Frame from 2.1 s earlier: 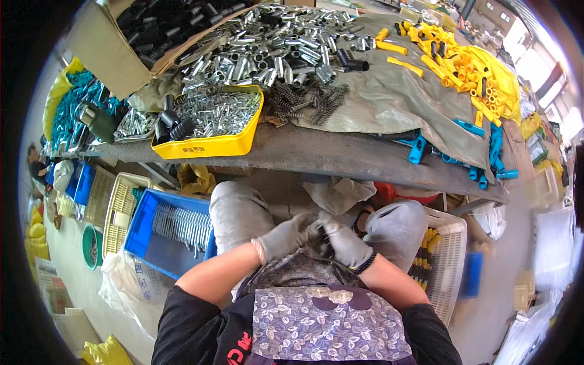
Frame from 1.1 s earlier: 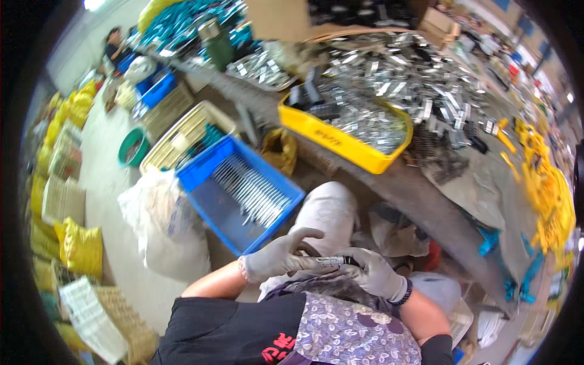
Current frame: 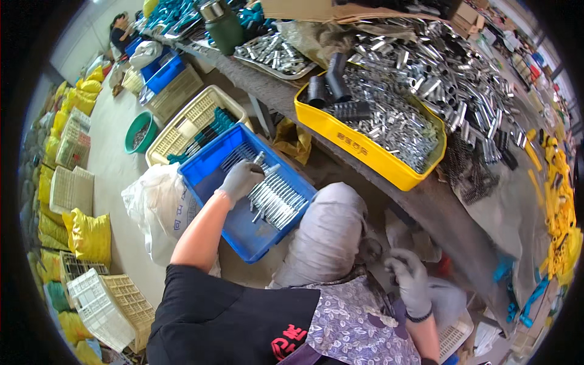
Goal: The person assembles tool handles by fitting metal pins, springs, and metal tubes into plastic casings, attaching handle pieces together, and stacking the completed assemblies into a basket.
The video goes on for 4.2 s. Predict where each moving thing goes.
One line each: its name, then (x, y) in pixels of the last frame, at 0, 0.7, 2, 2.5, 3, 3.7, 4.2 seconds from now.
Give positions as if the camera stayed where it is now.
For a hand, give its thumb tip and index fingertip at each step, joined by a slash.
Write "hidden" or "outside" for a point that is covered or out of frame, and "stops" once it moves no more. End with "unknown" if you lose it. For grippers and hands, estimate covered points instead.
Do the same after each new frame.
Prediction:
slotted metal tube: (259, 159) (369, 284) (387, 296) (401, 273) (403, 264) (355, 286) (334, 281)
yellow plastic handle casing: (537, 193) (537, 193) (537, 193) (537, 193) (535, 194) (399, 280) (367, 279)
left hand: (261, 179)/(261, 178) (356, 295)/(366, 273) (375, 302)/(377, 292) (385, 275)/(389, 267) (386, 271)/(389, 265) (355, 281)/(351, 278) (353, 268)/(358, 262)
right hand: (393, 262)/(391, 252) (424, 297)/(424, 294) (405, 298)/(403, 293) (528, 240)/(527, 236) (543, 174)/(549, 161) (420, 282)/(419, 274) (384, 281)/(383, 272)

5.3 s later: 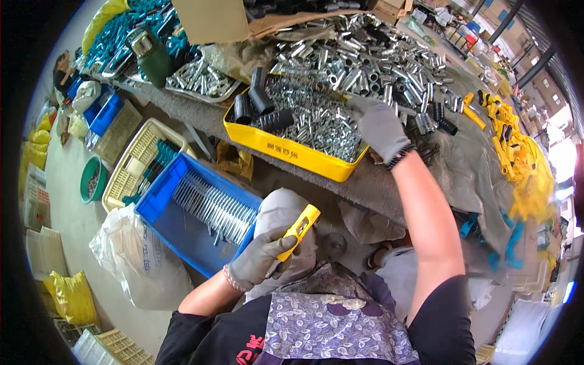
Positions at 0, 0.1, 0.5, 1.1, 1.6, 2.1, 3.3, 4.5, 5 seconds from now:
slotted metal tube: (274, 266) (273, 268) (275, 275) hidden hidden hidden (281, 249) (300, 290) (297, 278)
yellow plastic handle casing: (299, 231) (299, 231) (298, 242) (299, 255) (304, 252) (306, 253) (288, 196) (305, 255) (312, 236)
small metal pin: hidden hidden (307, 240) (308, 254) hidden hidden hidden hidden hidden
left hand: (294, 237)/(301, 239) (295, 238)/(301, 241) (301, 249)/(305, 242) (307, 264)/(307, 254) (305, 266)/(307, 256) (309, 261)/(315, 249) (270, 189)/(300, 194) (295, 253)/(310, 250) (301, 233)/(321, 235)
right hand: (357, 114)/(353, 105) (354, 129)/(351, 115) (318, 238)/(315, 217) (317, 249)/(319, 234) (317, 259)/(311, 244) (320, 252)/(314, 241) (338, 139)/(334, 133) (338, 263)/(334, 259) (339, 247)/(337, 243)

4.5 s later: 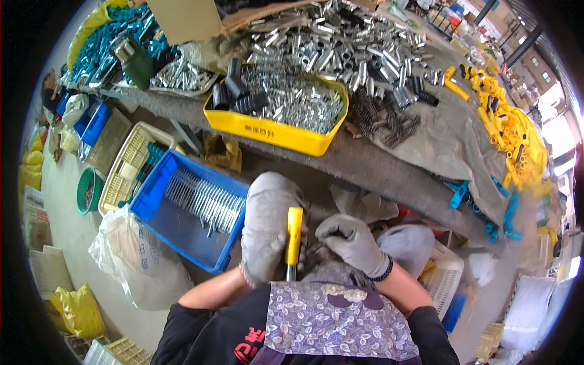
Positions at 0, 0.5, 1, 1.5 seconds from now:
slotted metal tube: (291, 272) (286, 258) (284, 255) (283, 251)
yellow plastic handle casing: (294, 235) (298, 214) (295, 215) (292, 209)
small metal pin: hidden (316, 218) (301, 220) hidden
left hand: (282, 233)/(299, 231) (285, 210)/(307, 213) (284, 210)/(302, 214) (284, 210)/(296, 198)
right hand: (326, 240)/(322, 236) (325, 223)/(323, 218) (309, 222)/(310, 218) (300, 219)/(302, 213)

